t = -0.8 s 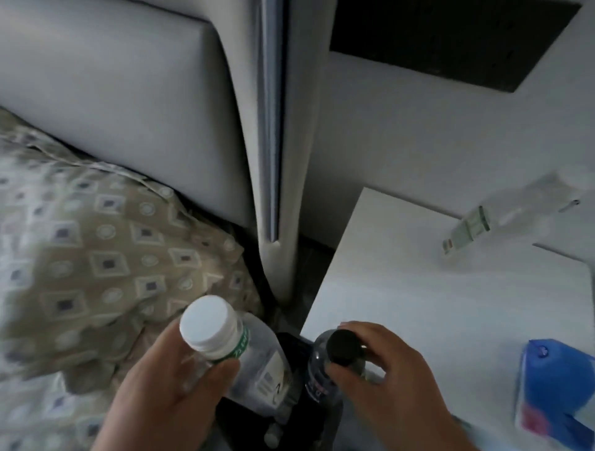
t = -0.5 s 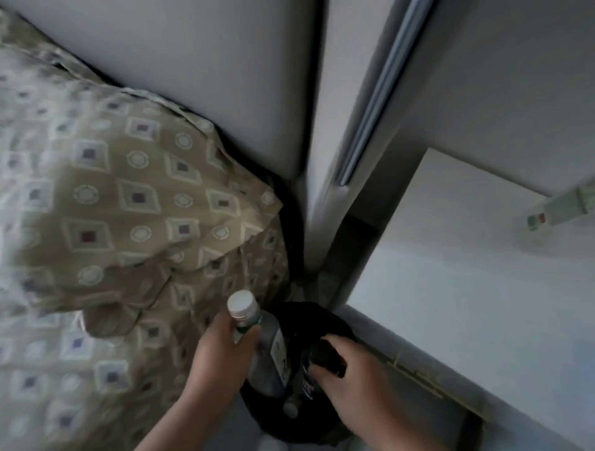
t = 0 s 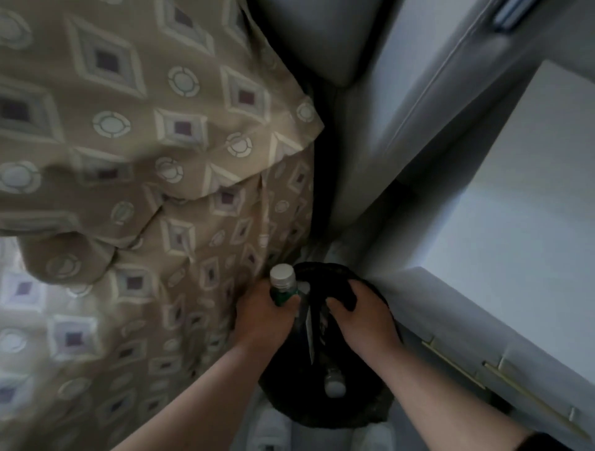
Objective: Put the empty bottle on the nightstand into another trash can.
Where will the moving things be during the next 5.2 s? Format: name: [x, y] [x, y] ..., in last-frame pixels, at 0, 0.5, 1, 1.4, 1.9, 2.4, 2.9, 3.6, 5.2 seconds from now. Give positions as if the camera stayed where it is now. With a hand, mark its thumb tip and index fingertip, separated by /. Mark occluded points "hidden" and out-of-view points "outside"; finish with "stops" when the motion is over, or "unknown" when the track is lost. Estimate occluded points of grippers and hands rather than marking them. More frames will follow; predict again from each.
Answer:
clear square bottle with white cap: outside outside outside outside outside outside [328, 307] [327, 326] hidden
trash can with black liner holding bottles: [325, 358] [325, 358] [325, 358] [325, 358] [325, 358] [325, 358] [325, 358] [318, 349] hidden
left hand: [296, 295]/[283, 286] [298, 302]/[286, 283] [521, 197]/[475, 165] [584, 297]/[546, 183] [573, 297]/[529, 186] [407, 268]/[432, 266] [238, 379]/[245, 381] [253, 356]/[260, 347] unknown
right hand: [330, 294]/[334, 282] [312, 302]/[337, 273] [514, 241]/[486, 204] unknown

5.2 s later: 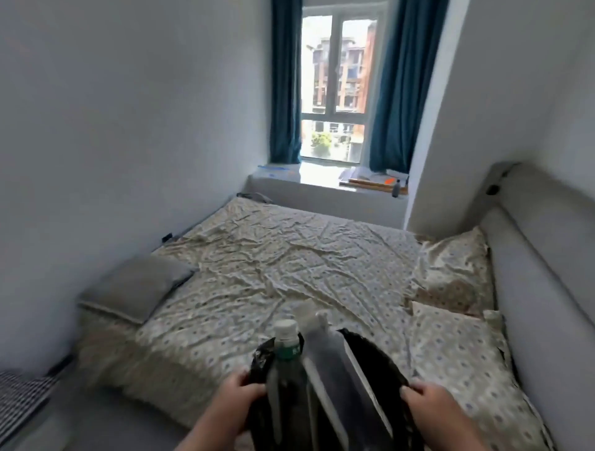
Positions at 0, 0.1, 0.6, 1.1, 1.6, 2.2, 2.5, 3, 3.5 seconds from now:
clear bottle with green neck band: hidden [239, 393] outside outside hidden hidden hidden hidden hidden
clear square bottle with white cap: hidden [290, 376] [6, 378] outside outside hidden hidden hidden hidden
trash can with black liner holding bottles: hidden [288, 398] [44, 406] outside outside hidden hidden hidden hidden

